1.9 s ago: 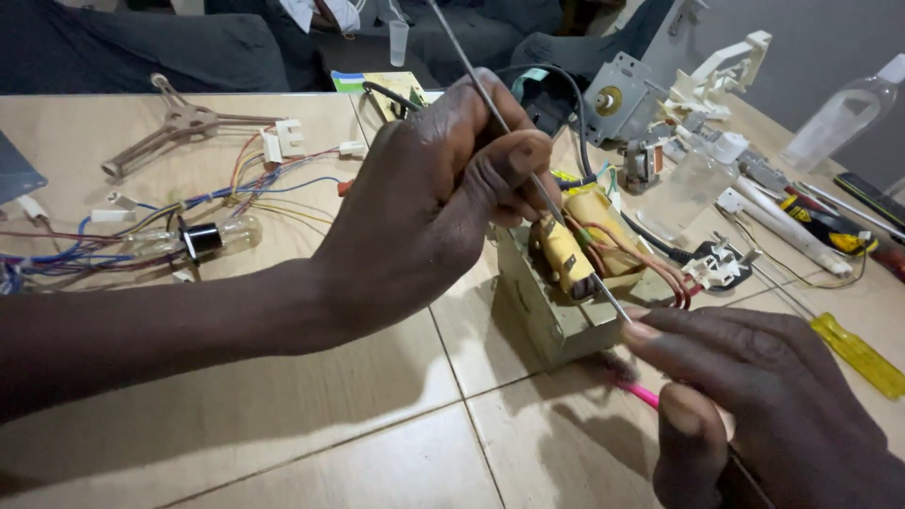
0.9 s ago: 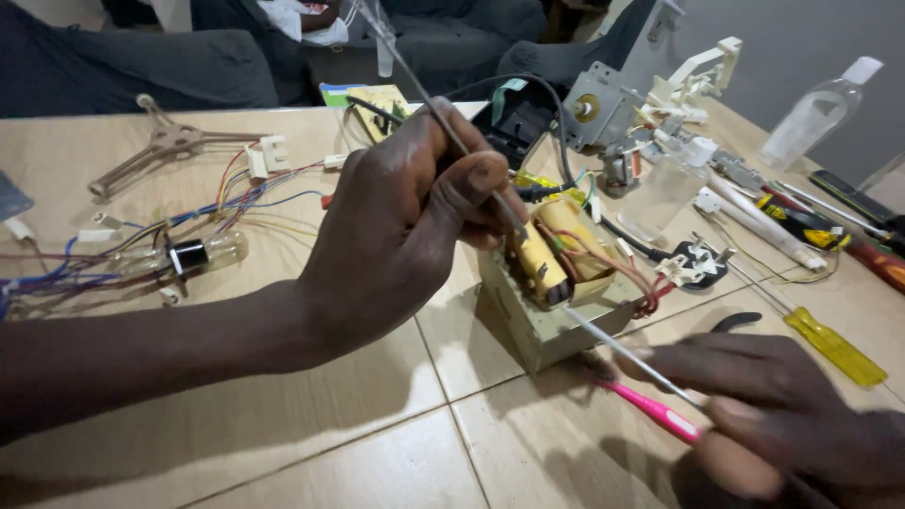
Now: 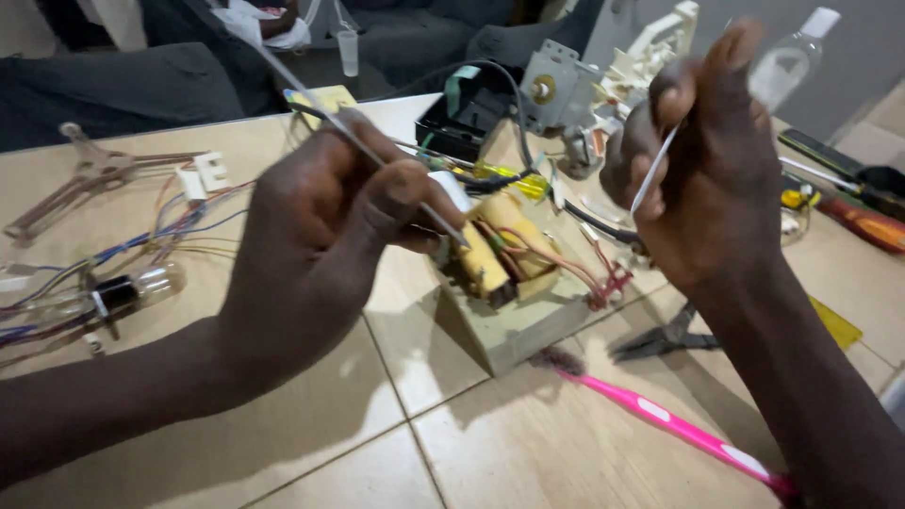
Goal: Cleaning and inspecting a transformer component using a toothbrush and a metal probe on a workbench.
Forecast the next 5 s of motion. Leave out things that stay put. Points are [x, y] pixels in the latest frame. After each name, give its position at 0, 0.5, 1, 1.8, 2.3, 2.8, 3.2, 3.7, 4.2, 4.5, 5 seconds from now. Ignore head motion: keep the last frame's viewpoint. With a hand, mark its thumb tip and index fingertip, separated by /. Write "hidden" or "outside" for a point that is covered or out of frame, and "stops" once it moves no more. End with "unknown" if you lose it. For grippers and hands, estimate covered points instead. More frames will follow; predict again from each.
long dark metal needle probe: [353, 139] [354, 149] [346, 164] [339, 174] [342, 174] [340, 172] [334, 173] [335, 175] [336, 178] [339, 182] [337, 185]
long silver metal needle probe: [682, 124] [691, 124] [640, 121] [622, 149] [621, 168] [631, 211] [637, 212] [626, 214] [630, 234] [632, 190] [628, 216]
left hand: [413, 178]/[417, 194] [426, 195]/[471, 210] [399, 209]/[491, 209] [389, 221]/[490, 206] [398, 225]/[491, 215] [386, 230]/[483, 216] [380, 234]/[481, 221] [383, 234]/[478, 217] [377, 220]/[476, 209] [384, 226]/[478, 217] [378, 232]/[479, 217]
right hand: [737, 48]/[661, 123] [694, 95]/[681, 123] [585, 163]/[599, 158] [573, 177]/[600, 163] [583, 186]/[609, 156] [590, 193]/[583, 217] [598, 199]/[596, 212] [583, 208]/[608, 225] [576, 249]/[604, 233] [603, 213]/[626, 193] [604, 212]/[621, 199]

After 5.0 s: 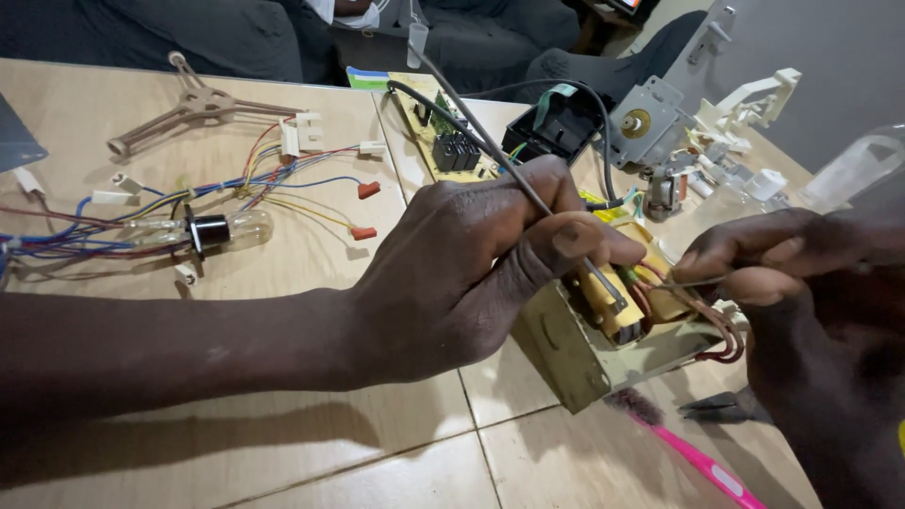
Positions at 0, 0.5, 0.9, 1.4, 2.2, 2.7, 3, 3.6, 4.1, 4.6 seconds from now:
long dark metal needle probe: [516, 174] [515, 174] [517, 173] [517, 176] [513, 173] [518, 179] [516, 177] [512, 175] [503, 146] [508, 138]
long silver metal needle probe: [785, 273] [783, 297] [781, 292] [776, 284] [774, 296] [779, 289] [778, 297] [776, 311] [861, 243] [829, 261]
left hand: [576, 232]/[644, 239] [575, 236]/[638, 244] [581, 236]/[640, 241] [580, 238]/[640, 245] [578, 242]/[638, 246] [583, 242]/[639, 246] [579, 238]/[641, 240] [581, 232]/[638, 241] [579, 192]/[628, 222] [576, 169]/[596, 228]
right hand: [759, 263]/[777, 254] [749, 279]/[778, 301] [744, 273]/[785, 285] [752, 270]/[787, 276] [753, 293]/[784, 291] [755, 292]/[784, 283] [737, 288]/[789, 288] [766, 315]/[769, 321] [860, 216]/[859, 229] [798, 238]/[801, 242]

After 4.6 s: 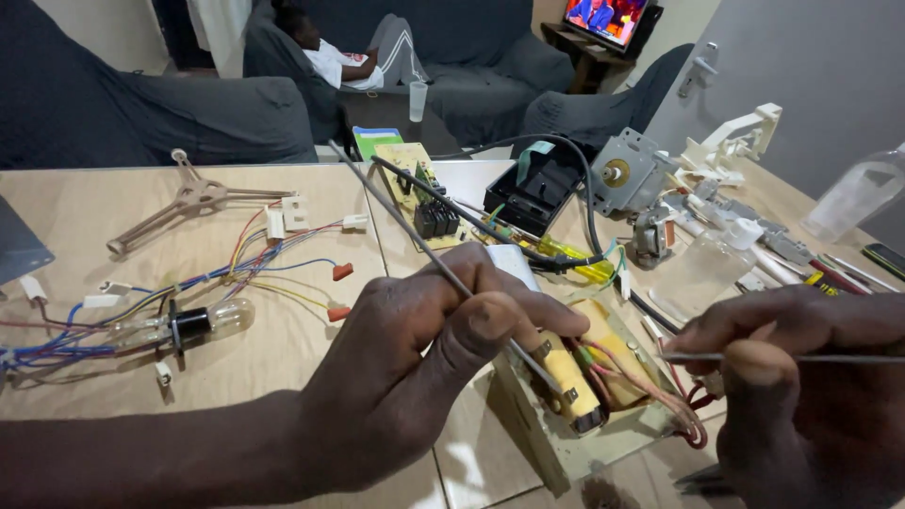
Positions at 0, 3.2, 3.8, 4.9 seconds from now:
long dark metal needle probe: [444, 267] [467, 234] [491, 239] [507, 253]
long silver metal needle probe: [799, 358] hidden [732, 318] outside
transformer with yellow coils: [590, 400] [571, 399] [593, 423] [604, 443]
left hand: [499, 310]/[546, 340] [544, 311]/[544, 318] [573, 363]/[577, 361] [595, 379]/[593, 395]

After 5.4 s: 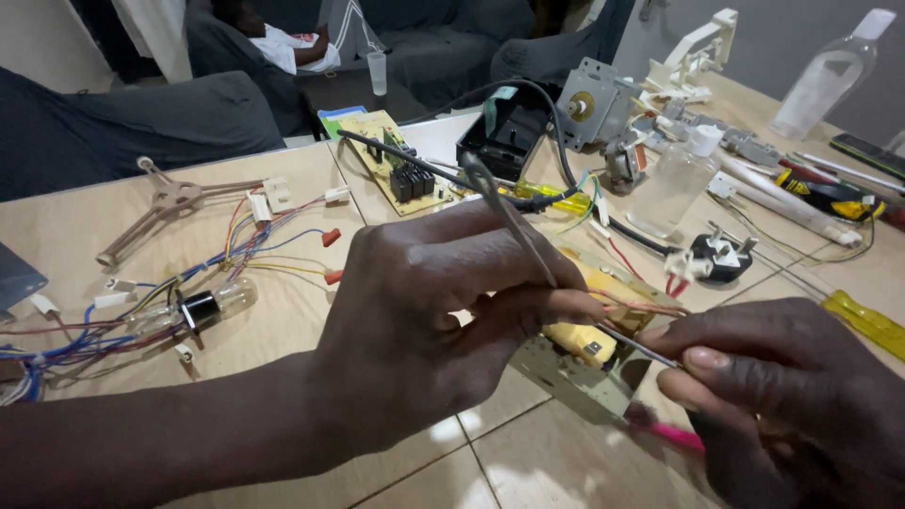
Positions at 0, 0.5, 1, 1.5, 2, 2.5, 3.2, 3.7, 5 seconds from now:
long dark metal needle probe: [520, 238] [488, 223] [477, 227] [464, 222] [469, 219] [483, 219] [483, 220] [483, 219] [501, 217]
long silver metal needle probe: [735, 392] [762, 411] [803, 406] [792, 422] [770, 417] [744, 449] [712, 447] [724, 453] [679, 444]
transformer with yellow coils: [591, 339] [594, 335] [608, 330] [609, 327] [609, 329] [607, 334] [605, 336] [604, 334] [588, 341]
right hand: [682, 368]/[693, 350] [706, 365]/[715, 372] [765, 365]/[755, 419] [812, 419]/[801, 412] [745, 408]/[746, 393] [752, 462]/[718, 403] [719, 460]/[694, 402] [724, 477]/[717, 428] [637, 449]/[644, 408]

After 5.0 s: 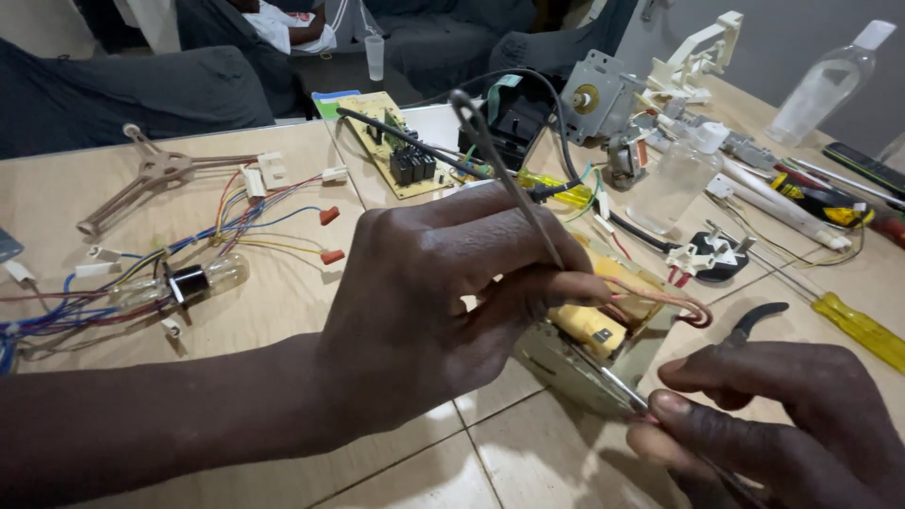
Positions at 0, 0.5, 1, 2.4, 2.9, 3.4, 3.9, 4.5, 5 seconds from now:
long dark metal needle probe: [518, 195] [546, 188] [572, 182] [507, 218] [509, 226] [484, 239] [495, 238] [495, 243] [477, 242]
long silver metal needle probe: [679, 436] [725, 416] [738, 411] [810, 381] [835, 487] [860, 475] [841, 439] [833, 457] [848, 462]
transformer with yellow coils: [601, 325] [575, 337] [593, 332] [647, 321] [650, 326] stops
left hand: [598, 283]/[600, 285] [593, 292]/[554, 288] [591, 268]/[594, 279] [623, 287]/[616, 286] [638, 331]/[618, 288] [633, 333]/[620, 295] stops

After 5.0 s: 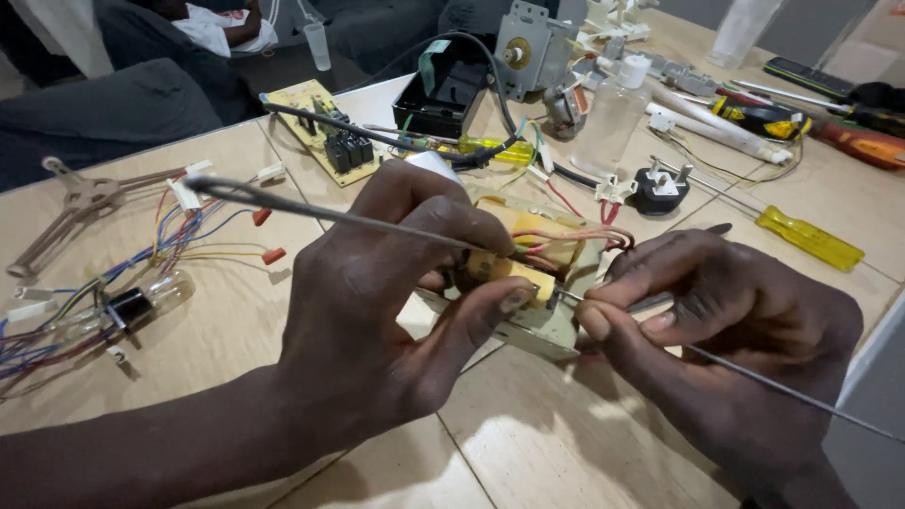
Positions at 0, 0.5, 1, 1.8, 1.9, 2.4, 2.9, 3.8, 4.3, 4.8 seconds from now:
long dark metal needle probe: [346, 219] [349, 223] [349, 225] [341, 224] [334, 227] [328, 228] [343, 229] [351, 221] [339, 216] [344, 212]
long silver metal needle probe: [735, 366] [730, 369] [732, 375] [731, 369] [738, 370] [741, 365] [729, 361] [720, 368] [717, 366] [736, 355]
left hand: [519, 279]/[497, 250] [519, 283]/[502, 251] [521, 282]/[502, 252] [519, 280]/[501, 254] [520, 279]/[499, 255] [523, 280]/[504, 253] [521, 281]/[507, 252] [518, 276]/[507, 250] [524, 278]/[505, 252] [501, 253]/[498, 261]
right hand: [598, 318]/[654, 335] [592, 317]/[651, 341] [588, 322]/[641, 340] [587, 311]/[666, 344] [588, 306]/[665, 341] [586, 307]/[656, 331] [592, 307]/[665, 333] [595, 328]/[658, 345] [592, 329]/[646, 331] [619, 316]/[704, 313]

